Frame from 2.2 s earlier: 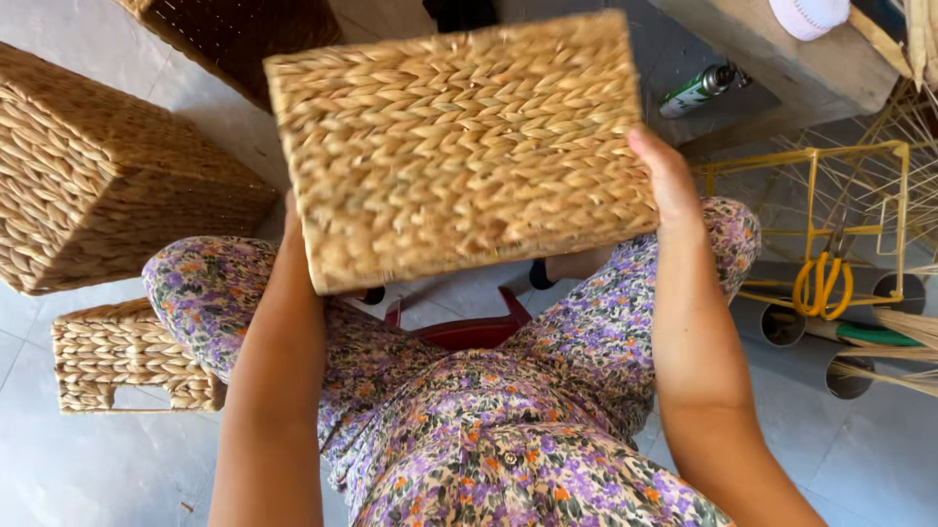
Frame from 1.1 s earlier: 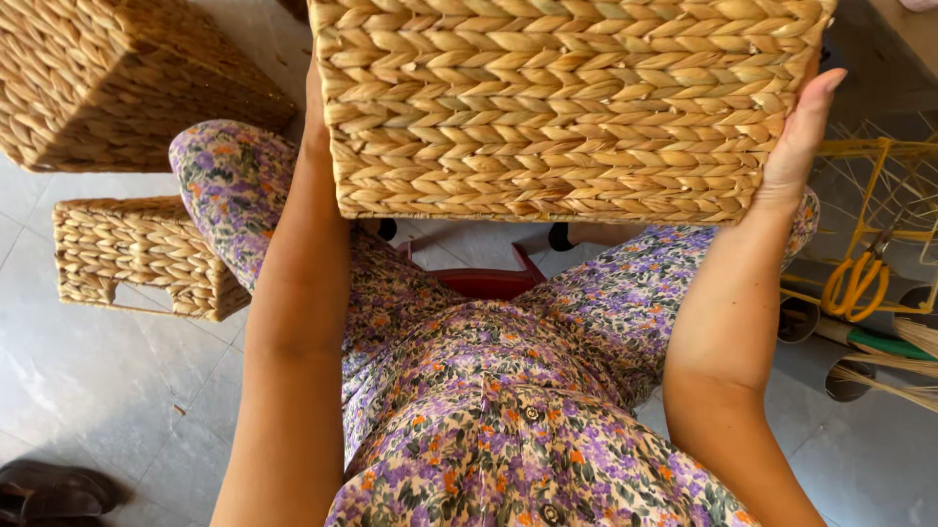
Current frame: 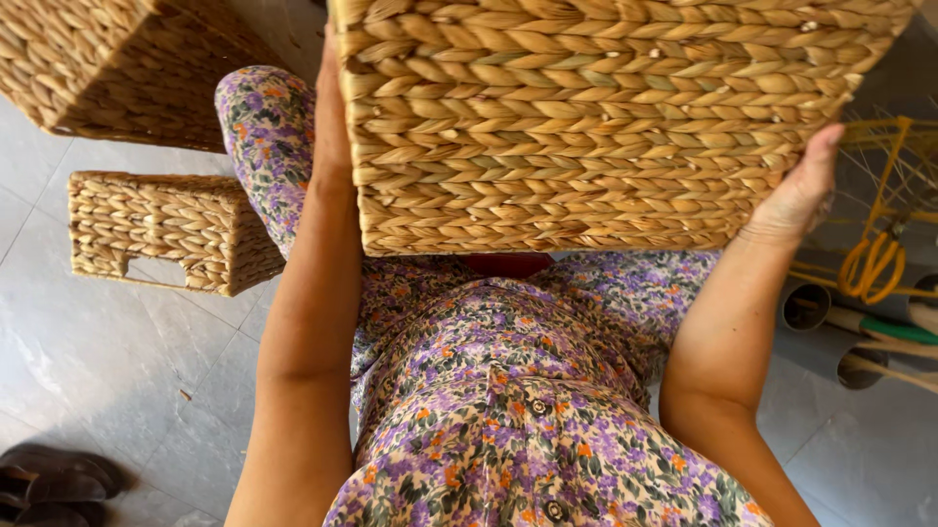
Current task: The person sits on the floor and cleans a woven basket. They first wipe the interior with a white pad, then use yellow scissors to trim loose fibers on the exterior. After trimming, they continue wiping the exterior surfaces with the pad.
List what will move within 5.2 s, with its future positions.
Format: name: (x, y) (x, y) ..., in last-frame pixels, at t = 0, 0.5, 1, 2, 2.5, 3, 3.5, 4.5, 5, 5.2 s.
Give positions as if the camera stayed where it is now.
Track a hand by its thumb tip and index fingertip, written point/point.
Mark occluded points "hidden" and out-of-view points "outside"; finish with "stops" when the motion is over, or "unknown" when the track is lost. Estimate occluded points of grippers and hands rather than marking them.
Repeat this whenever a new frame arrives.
large woven basket: (594, 117) (506, 134) (455, 142) (586, 147) (580, 146) (582, 142) (583, 143) (586, 152) (604, 138) (599, 136)
yellow-handled scissors: (876, 259) (876, 259) (876, 263) (792, 172) (508, 173) (480, 183) (479, 188) (549, 228) (583, 219) (592, 218)
left hand: (360, 78)/(395, 18) (296, 108)/(324, 60) (272, 110)/(299, 70) (361, 80)/(343, 56) (363, 68)/(357, 45) (360, 72)/(365, 33) (361, 59)/(355, 44) (428, 121)/(368, 77) (451, 119)/(358, 56) (461, 116)/(353, 51)
right hand: (835, 133)/(816, 95) (814, 123)/(806, 92) (887, 249)/(927, 245) (763, 159)/(796, 129) (535, 161)/(513, 97) (512, 156)/(480, 94) (510, 154)/(485, 92) (567, 204)/(560, 155) (585, 187)/(604, 131) (593, 185)/(614, 135)

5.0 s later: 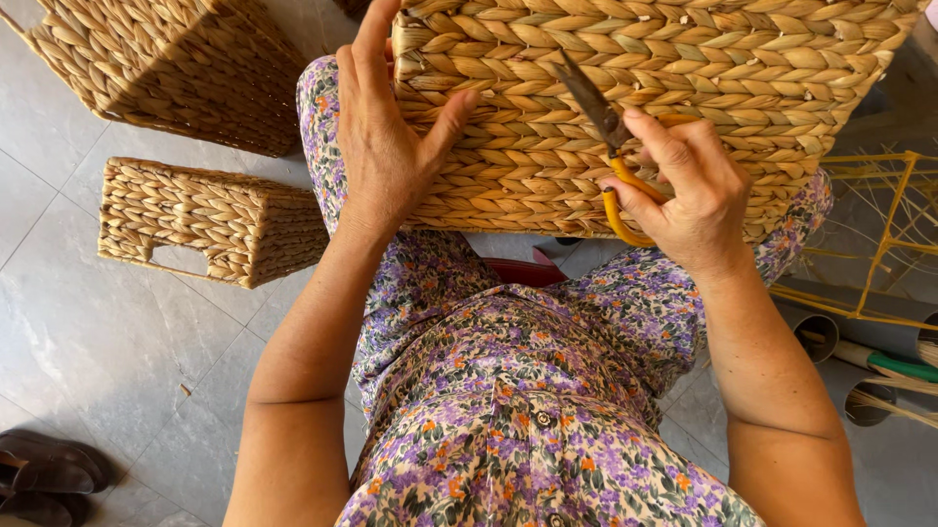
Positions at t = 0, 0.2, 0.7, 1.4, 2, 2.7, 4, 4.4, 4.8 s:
large woven basket: (630, 117) (624, 118) (617, 129) (619, 134) (591, 154) (494, 139) (566, 147) (566, 139) (566, 137)
yellow-handled scissors: (630, 154) (636, 155) (594, 142) (591, 140) (900, 264) (864, 312) (890, 299) stops
left hand: (471, 93)/(384, 9) (481, 94)/(379, 5) (460, 84)/(381, 10) (447, 86)/(382, 12) (387, 92)/(381, 50) (333, 110)/(326, 81) outside/(791, 519) outside (455, 271)/(460, 198)
right hand: (602, 178)/(629, 113) (611, 178)/(639, 120) (587, 181)/(576, 120) (578, 175)/(568, 117) outside/(930, 244) (859, 301)/(929, 300) (768, 147)/(782, 94) (765, 154)/(800, 91) (765, 159)/(791, 98)

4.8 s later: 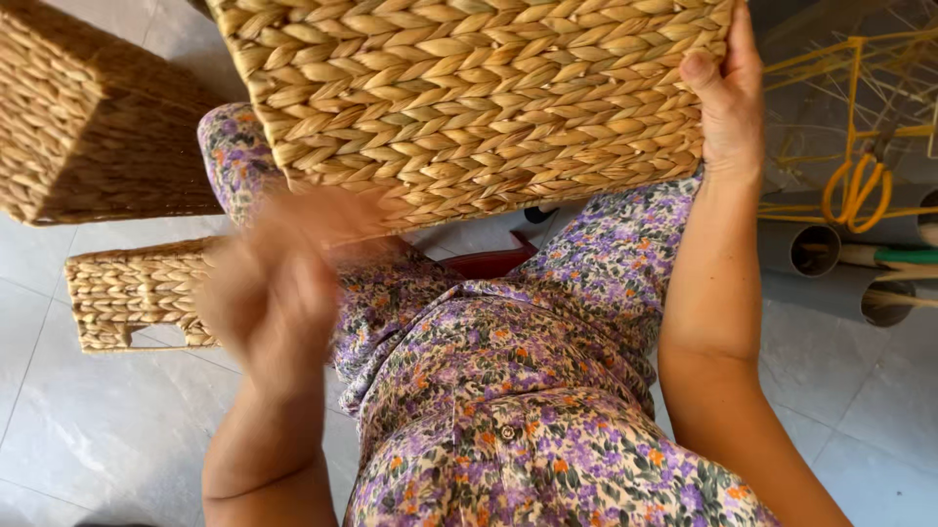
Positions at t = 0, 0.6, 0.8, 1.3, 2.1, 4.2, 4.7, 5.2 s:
large woven basket: (484, 102) (477, 62) (452, 36) (426, 77) (351, 102) outside stops
large woven basket: (95, 120) (95, 120) (95, 120) (95, 120) (95, 120) (95, 120) (95, 120) (113, 96)
left hand: (324, 286)/(312, 205) (217, 73)/(253, 23) (153, 84)/(226, 23) outside (236, 182)/(82, 102) outside outside outside
right hand: (691, 67)/outside (829, 45)/outside (881, 20)/outside outside (647, 74)/(636, 0) (644, 54)/(630, 29) (624, 60)/(612, 31) (608, 74)/(592, 47)

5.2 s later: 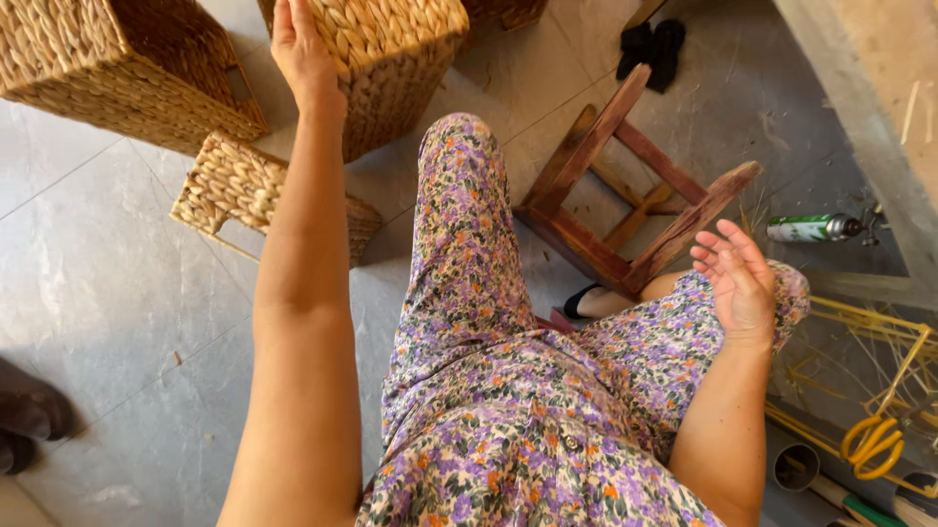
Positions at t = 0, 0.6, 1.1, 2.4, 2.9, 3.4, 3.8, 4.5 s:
large woven basket: (378, 62) (460, 94) (703, 253) (653, 237) (690, 216) (708, 198) (721, 216) (680, 241)
pale pink oval brush: outside outside hidden hidden hidden hidden outside (782, 326)
left hand: outside (303, 58)/(338, 61) (626, 331)/(686, 311) (589, 245)/(599, 229) (625, 225)/(613, 217) (642, 241)/(640, 233) (650, 198)/(646, 191) (581, 210)/(603, 143)
right hand: (728, 251)/(723, 224) (732, 254)/(713, 207) (680, 289)/(641, 252) (893, 477)/(910, 472) unknown

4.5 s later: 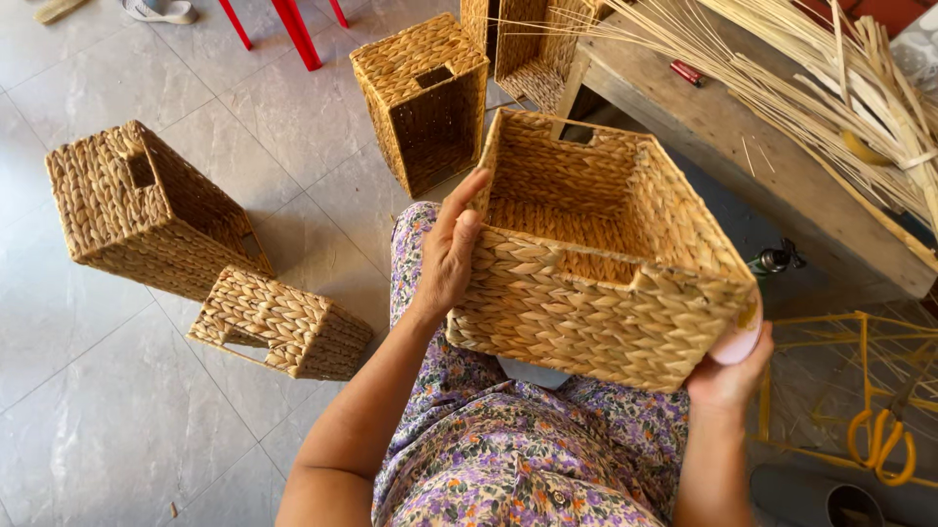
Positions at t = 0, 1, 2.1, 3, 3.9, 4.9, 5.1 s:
large woven basket: (594, 256) (599, 271) (588, 273) (611, 274) (613, 238) stops
pale pink oval brush: (737, 331) (727, 329) (740, 327) (619, 311) (551, 300) (555, 313) (720, 343)
left hand: (473, 213)/(484, 176) (475, 206)/(495, 203) (461, 217)/(483, 192) (472, 221)/(486, 193) (479, 201)/(488, 170) stops
right hand: (773, 324)/(745, 287) (681, 355)/(778, 337) (673, 338)/(792, 333) (574, 336)/(670, 306) (520, 328)/(584, 282) (534, 342)/(590, 295) (660, 342)/(748, 326)

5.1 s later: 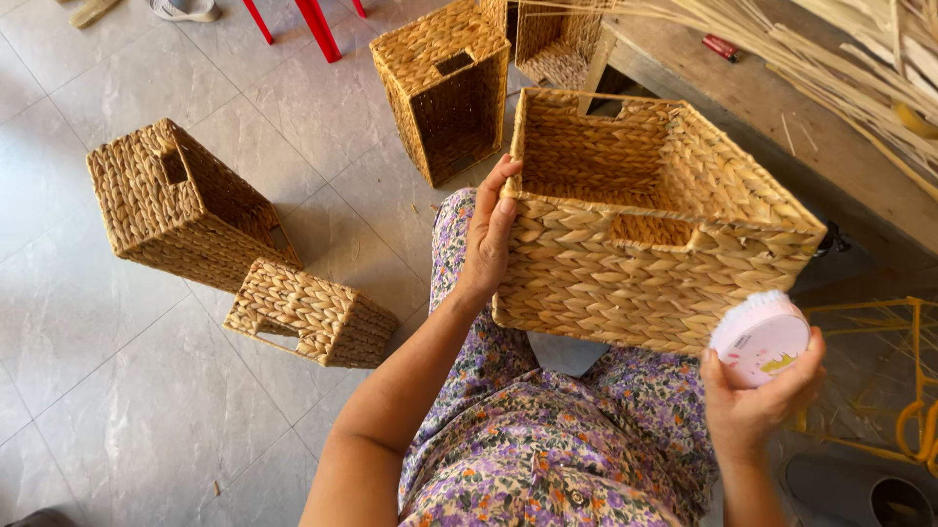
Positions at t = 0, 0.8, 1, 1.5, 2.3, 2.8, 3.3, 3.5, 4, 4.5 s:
large woven basket: (648, 227) (650, 226) (645, 223) (651, 225) (640, 246) (612, 249) (614, 241) (630, 247) (646, 253) (640, 245)
pale pink oval brush: (761, 341) (752, 338) (628, 312) (749, 323) (761, 332) (687, 294) (741, 272) (797, 293) (552, 262) (609, 292)
left hand: (507, 199)/(516, 166) (505, 202)/(514, 166) (502, 200)/(509, 164) (504, 201)/(510, 164) (498, 214)/(506, 176) (484, 214)/(490, 173) (483, 208)/(485, 164) (486, 204)/(495, 164) stops
right hand: (695, 339)/(793, 324) (686, 344)/(787, 325) (580, 331)/(657, 294) (690, 329)/(782, 302) (696, 335)/(809, 329) (640, 314)/(733, 283) (684, 300)/(803, 274) (725, 306)/(858, 303) (537, 299)/(604, 251) (566, 318)/(647, 280)

